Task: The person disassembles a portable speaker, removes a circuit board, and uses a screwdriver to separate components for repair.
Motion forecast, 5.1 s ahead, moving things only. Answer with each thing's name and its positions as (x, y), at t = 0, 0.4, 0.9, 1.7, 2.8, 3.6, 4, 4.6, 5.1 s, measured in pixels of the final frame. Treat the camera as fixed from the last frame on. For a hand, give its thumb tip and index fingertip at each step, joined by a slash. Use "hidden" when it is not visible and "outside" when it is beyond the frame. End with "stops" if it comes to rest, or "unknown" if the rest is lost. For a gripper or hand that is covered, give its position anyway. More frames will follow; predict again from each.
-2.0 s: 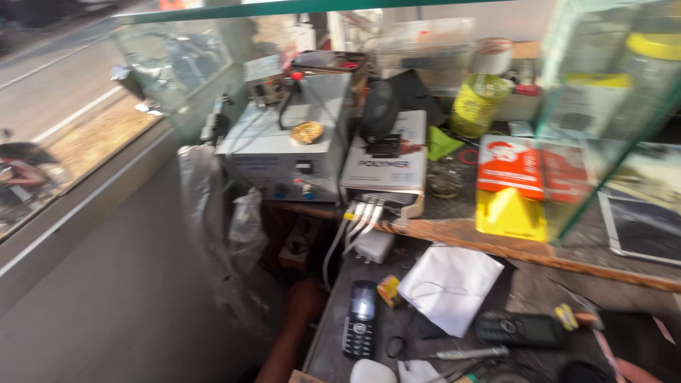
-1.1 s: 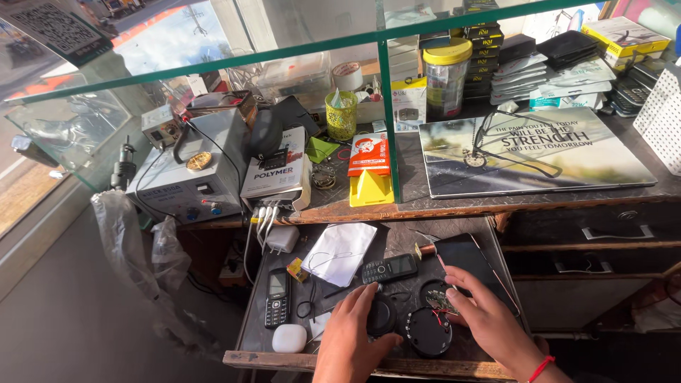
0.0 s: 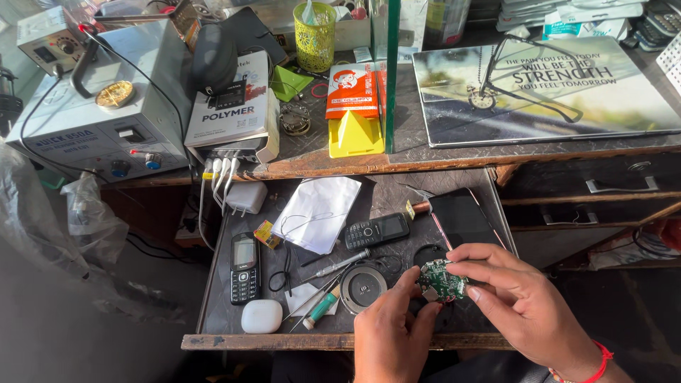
left hand: (437, 309)/(413, 269) (429, 305)/(415, 266) (424, 302)/(416, 268) (424, 298)/(417, 262) (429, 297)/(413, 266) (438, 299)/(424, 272) (429, 296)/(419, 268) stops
right hand: (475, 293)/(451, 271) (477, 294)/(450, 260) (473, 293)/(451, 253) (458, 302)/(442, 248) (460, 298)/(446, 240) (452, 297)/(436, 243) (457, 294)/(443, 245) (457, 303)/(452, 250) (457, 301)/(456, 251)

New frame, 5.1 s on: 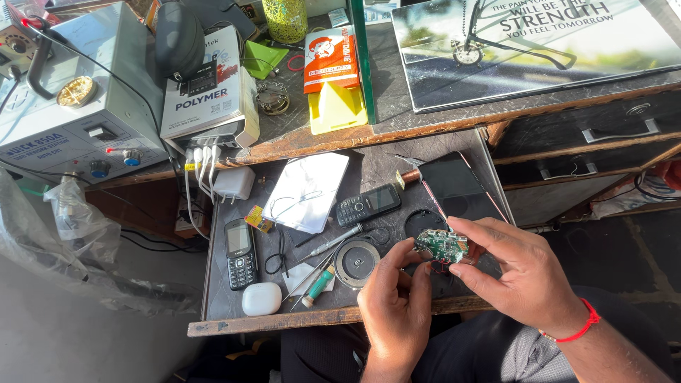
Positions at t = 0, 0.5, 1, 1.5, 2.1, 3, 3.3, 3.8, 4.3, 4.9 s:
round green circuit board: (443, 246) (440, 240) (439, 240) (441, 242) (443, 250) (433, 258) (439, 264) (437, 263) (433, 269) (440, 265)
left hand: (424, 267)/(410, 241) (422, 267)/(409, 240) (421, 265)/(409, 239) (424, 266)/(410, 239) (428, 266)/(413, 237) (424, 268)/(414, 246) (420, 269)/(413, 250) (417, 270)/(412, 251) (408, 269)/(411, 249) (420, 267)/(416, 252)
right hand: (453, 271)/(449, 220) (457, 261)/(453, 217) (473, 255)/(457, 215) (474, 257)/(457, 219) (469, 274)/(453, 231) (463, 281)/(453, 270) (463, 282)/(456, 286) (460, 282)/(454, 289) (454, 289)/(440, 266) (465, 277)/(450, 256)

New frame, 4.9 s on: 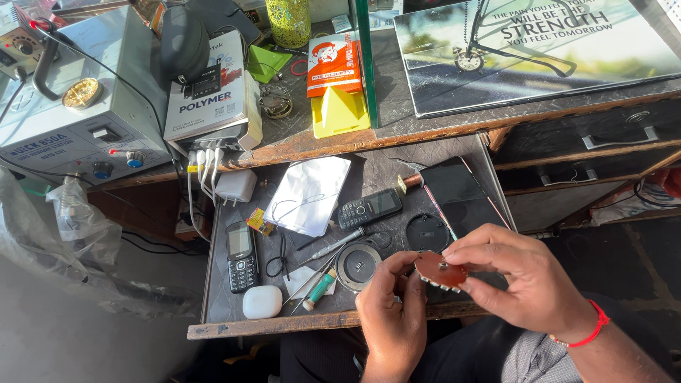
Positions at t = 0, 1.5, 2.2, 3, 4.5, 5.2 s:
round green circuit board: (441, 270) (441, 262) (440, 276) (438, 280) (440, 278) (445, 285)
left hand: (420, 273)/(416, 257) (424, 271)/(417, 270) (437, 281)/(422, 274) (428, 280)/(423, 282) (433, 285)/(428, 274) (451, 316)/(425, 282)
right hand: (465, 283)/(451, 262) (470, 266)/(450, 268) (456, 281)/(441, 270) (453, 288)/(436, 273) (456, 282)/(441, 268) (466, 287)/(449, 273)

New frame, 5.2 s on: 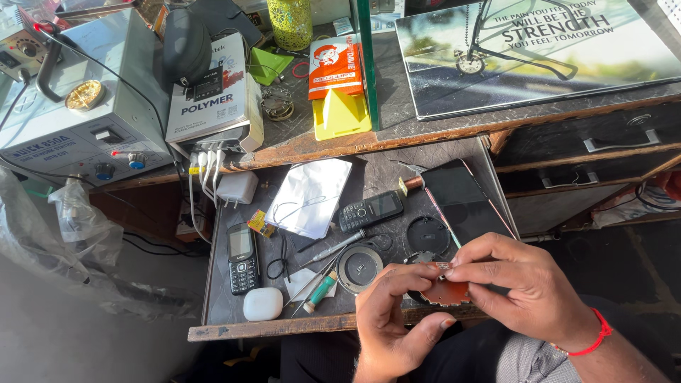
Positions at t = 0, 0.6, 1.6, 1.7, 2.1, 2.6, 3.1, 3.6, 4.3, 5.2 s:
round green circuit board: (446, 287) (447, 273) (454, 253) (453, 255) hidden hidden hidden (441, 278) stops
round gray and black speaker housing: (360, 268) (360, 268) (369, 295) (369, 300) (367, 298) (356, 306) (352, 307) (349, 304) (346, 308) (352, 305)
left hand: (452, 318)/(426, 284) (457, 307)/(422, 260) (380, 322)/(348, 283) (372, 324)/(350, 285) (371, 331)/(360, 294) (363, 343)/(345, 271) (362, 344)/(343, 273) (356, 331)/(345, 273) (362, 340)/(346, 271) (359, 328)/(347, 268)
right hand: (466, 289)/(450, 275) (464, 278)/(452, 260) (463, 254)/(475, 208) (462, 263)/(468, 220) (396, 325)/(389, 303) (378, 318)/(384, 312) (357, 323)/(370, 301) (368, 309)/(371, 298) (362, 322)/(363, 301) (377, 319)/(373, 311)

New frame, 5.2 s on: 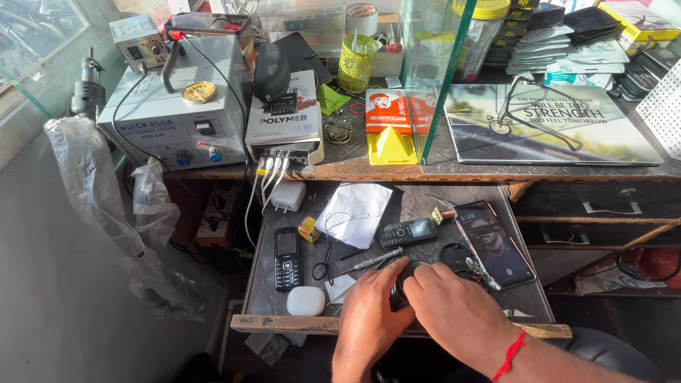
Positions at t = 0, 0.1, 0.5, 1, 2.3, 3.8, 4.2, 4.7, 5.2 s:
round gray and black speaker housing: (408, 287) (408, 284) (416, 282) (420, 279) (405, 289) (428, 291) (428, 292) (426, 294) (425, 296)
metal tweezers: hidden hidden hidden hidden hidden (394, 356) (418, 324) (354, 321) (383, 323)
left hand: (411, 307)/(405, 256) (413, 307)/(404, 256) (422, 315)/(405, 256) (424, 314)/(406, 257) (413, 314)/(398, 265) (400, 349)/(407, 344) (426, 345)/(425, 346) (372, 324)/(374, 321) (394, 314)/(391, 301)
right hand: (424, 304)/(423, 295) (422, 305)/(423, 294) (431, 282)/(436, 281) (432, 305)/(431, 282) (424, 312)/(417, 302) (427, 322)/(425, 261) (431, 322)/(423, 264) (429, 328)/(422, 267) (432, 327)/(429, 306)

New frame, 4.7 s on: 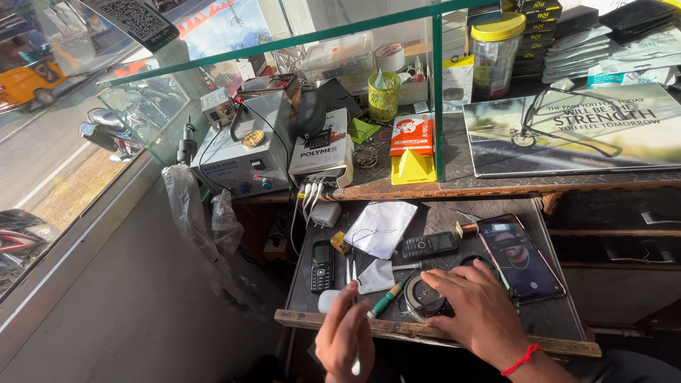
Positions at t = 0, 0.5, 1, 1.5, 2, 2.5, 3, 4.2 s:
round gray and black speaker housing: (427, 295) (422, 296) (416, 299) (410, 297) (419, 302) stops
metal tweezers: (352, 309) (385, 317) (393, 296) (384, 296) (388, 298) (391, 299) stops
left hand: (368, 313)/(369, 310) (395, 310)/(395, 300) (411, 294)/(405, 284) (401, 297)/(396, 290) (405, 294)/(399, 287) (407, 294)/(401, 285) (407, 292)/(402, 284) (406, 294)/(404, 294)
right hand: (429, 326)/(423, 271) (426, 323)/(424, 304) (421, 317)/(424, 310) (423, 308)/(430, 302) (434, 285)/(442, 282) (426, 309)/(433, 305) (424, 318)/(426, 309) (434, 298)/(439, 289)

